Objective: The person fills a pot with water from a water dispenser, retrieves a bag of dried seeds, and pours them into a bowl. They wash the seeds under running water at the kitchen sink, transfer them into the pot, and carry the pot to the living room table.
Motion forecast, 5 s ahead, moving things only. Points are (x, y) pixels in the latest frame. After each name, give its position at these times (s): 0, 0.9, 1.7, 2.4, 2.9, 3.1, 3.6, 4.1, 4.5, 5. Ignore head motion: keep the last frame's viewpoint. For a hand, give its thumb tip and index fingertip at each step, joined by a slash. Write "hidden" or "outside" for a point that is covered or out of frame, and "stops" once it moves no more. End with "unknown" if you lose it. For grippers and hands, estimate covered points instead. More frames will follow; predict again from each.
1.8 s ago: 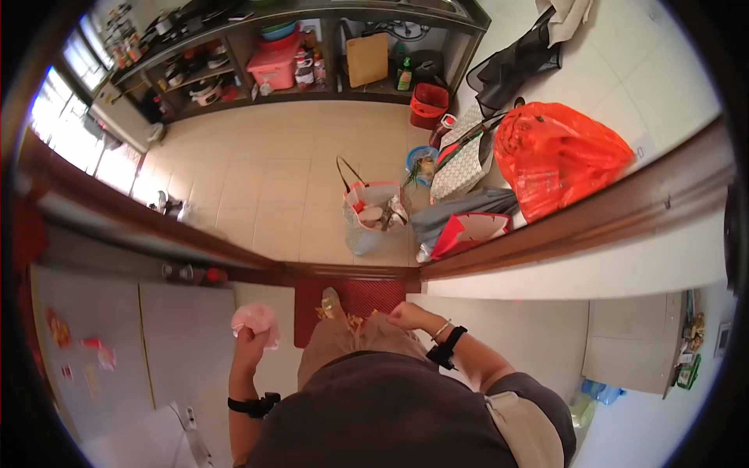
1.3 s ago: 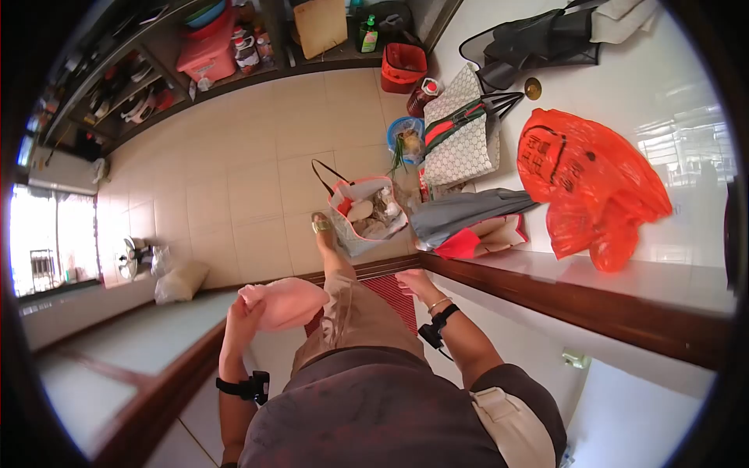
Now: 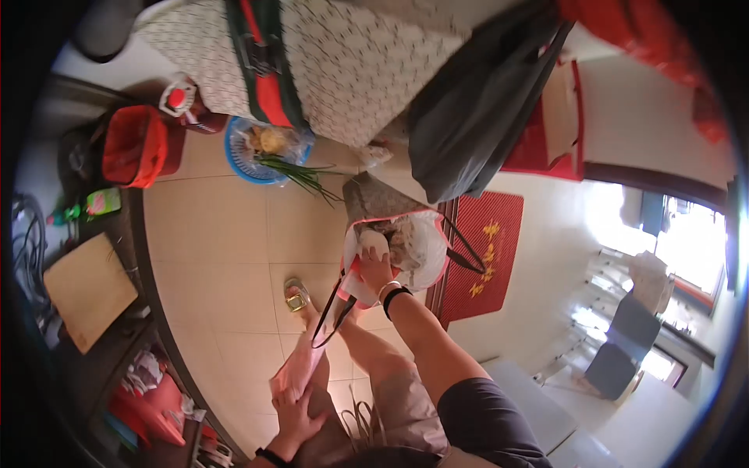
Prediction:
pink cloth: (300, 365) (302, 364) (301, 369) (316, 380) outside hidden hidden hidden hidden hidden
clear plastic bag of seeds: hidden hidden (376, 237) (413, 368) hidden hidden hidden hidden hidden hidden
jar with round white lid: (373, 243) (424, 252) (424, 252) hidden hidden hidden hidden hidden hidden hidden
left hand: (330, 415)/(309, 387) (332, 406)/(320, 388) (329, 417)/(317, 397) (310, 424)/(286, 396) unknown
right hand: (364, 269)/(365, 260) (366, 257)/(365, 250) (369, 263)/(365, 255) (441, 377)/(433, 375) unknown

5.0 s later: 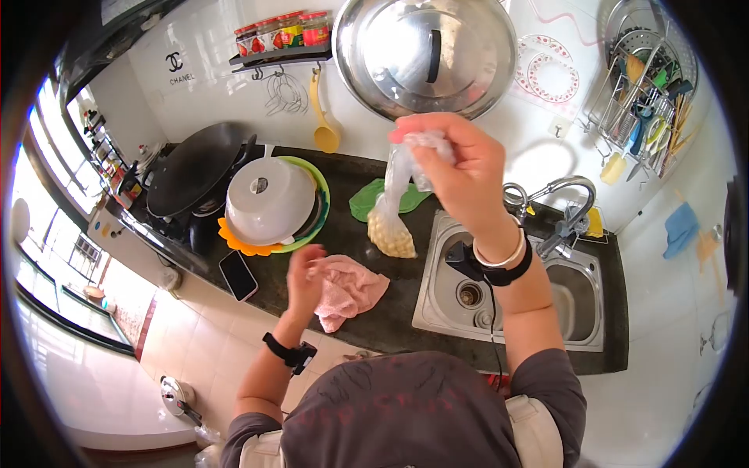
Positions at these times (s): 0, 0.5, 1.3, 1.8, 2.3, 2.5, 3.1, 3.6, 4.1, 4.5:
clear plastic bag of seeds: (393, 211) (422, 253) (508, 204) (420, 183) (358, 174) (365, 164) (370, 176) (369, 185) (369, 184) (378, 192)
white plastic bowl with green cartoon print: (270, 200) (271, 196) (406, 240) stops
left hand: (327, 272)/(322, 255) (297, 231)/(280, 183) (371, 238)/(383, 242) (391, 257)/(368, 212) (305, 219)/(362, 210) (288, 202)/(334, 179) (294, 173)/(302, 161) (290, 184)/(301, 173) (288, 190)/(314, 173) (295, 190)/(326, 177)
right hand: (426, 143)/(415, 124) (473, 184)/(463, 171) (537, 148)/(533, 135) (416, 76)/(433, 74) (368, 77)/(362, 91) (409, 76)/(408, 98) (451, 146)/(444, 152) (436, 153)/(429, 157) (430, 140)/(422, 141) (434, 146)/(426, 146)

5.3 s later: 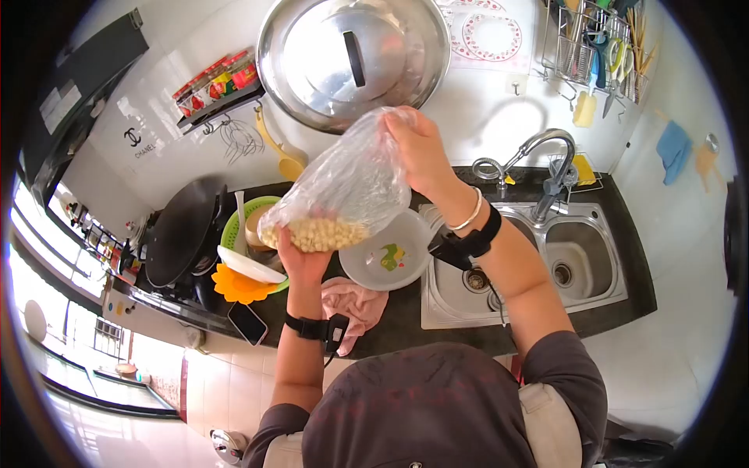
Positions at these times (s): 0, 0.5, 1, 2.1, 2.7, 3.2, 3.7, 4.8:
clear plastic bag of seeds: (339, 193) (329, 220) (323, 225) (315, 219) (311, 196) (381, 211) (376, 231) (326, 220)
left hand: (275, 224)/(302, 202) (274, 222)/(289, 211) (272, 222)/(283, 211) (259, 228)/(272, 216) (265, 257)/(292, 232) (344, 280)/(325, 243) (362, 197)/(368, 186) (359, 259)/(365, 251)
right hand: (385, 118)/(380, 121) (395, 181)/(393, 188) (390, 198)/(390, 201) (379, 180)/(379, 180) (299, 115)/(304, 107) (308, 133)/(316, 117) (391, 186)/(360, 136) (325, 149)/(330, 108)

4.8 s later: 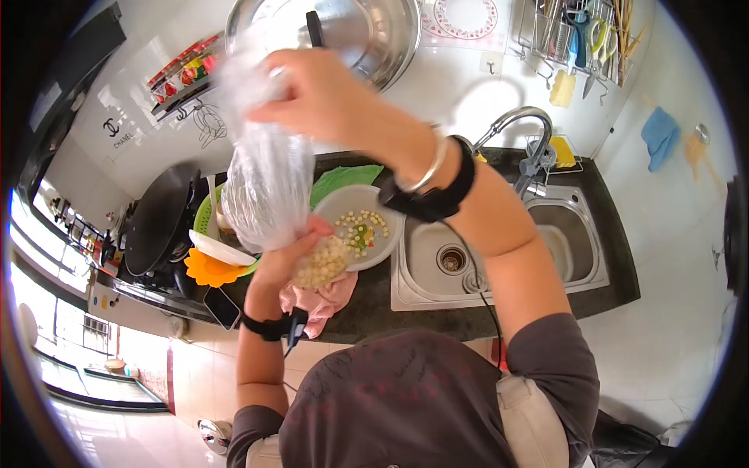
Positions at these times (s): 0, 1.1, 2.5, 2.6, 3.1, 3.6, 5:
clear plastic bag of seeds: (279, 197) (392, 323) (521, 425) (532, 446) outside outside hidden
left hand: (318, 237)/(324, 229) (409, 320)/(398, 329) (496, 419)/(509, 409) (509, 445)/(518, 439) outside outside (466, 445)/(468, 442)
right hand: (269, 124)/(277, 84) (430, 316)/(413, 276) (474, 440)/(490, 440) (490, 464)/(506, 464) outside outside outside

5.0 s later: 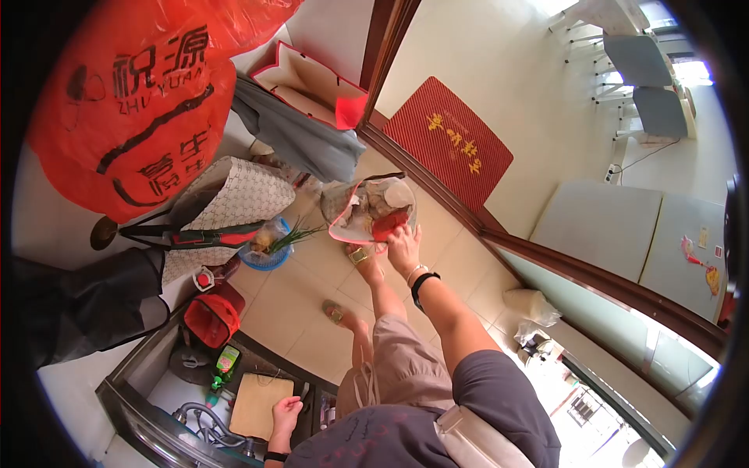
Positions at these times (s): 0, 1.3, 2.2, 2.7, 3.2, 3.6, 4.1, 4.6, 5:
gray tote bag with pink trim: (371, 212) (337, 260) (177, 268) (201, 254) (194, 279) (194, 279) hidden hidden hidden
left hand: (301, 403)/(298, 397) (269, 387)/(254, 370) (125, 253)/(125, 247) (149, 293)/(150, 289) (291, 449)/(291, 445) outside outside outside outside
right hand: (391, 245)/(389, 243) (332, 298)/(338, 287) (116, 243)/(125, 238) (166, 246)/(167, 232) (273, 299)/(278, 290) (247, 446)/(245, 441) outside outside outside

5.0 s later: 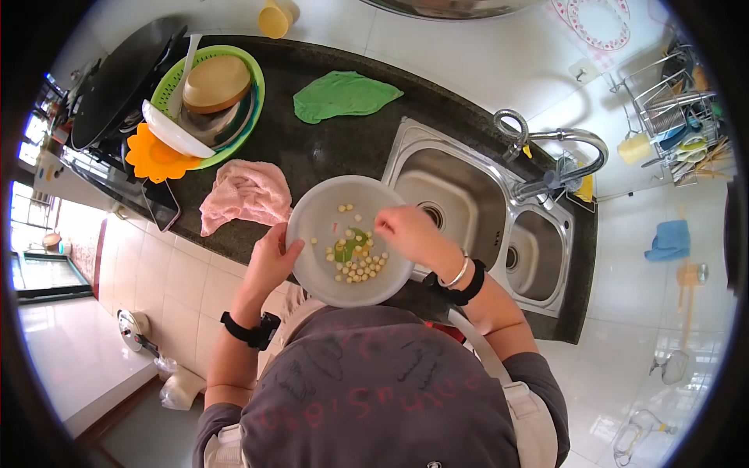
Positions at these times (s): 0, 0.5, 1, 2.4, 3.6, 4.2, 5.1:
single pale seed: hidden hidden hidden (348, 219) (352, 243) (356, 236) (307, 228)
left hand: (295, 240)/(289, 227) (299, 244)/(296, 234) (297, 245)/(293, 233) (281, 239)/(274, 219) (349, 251)/(352, 240) (357, 262)/(360, 245) (308, 232)/(306, 226)
right hand: (384, 228)/(384, 225) (373, 243)/(369, 241) (372, 258)/(370, 253) (362, 228)/(361, 224) (359, 247)/(354, 242) (358, 258)/(359, 250) (368, 248)/(366, 244)

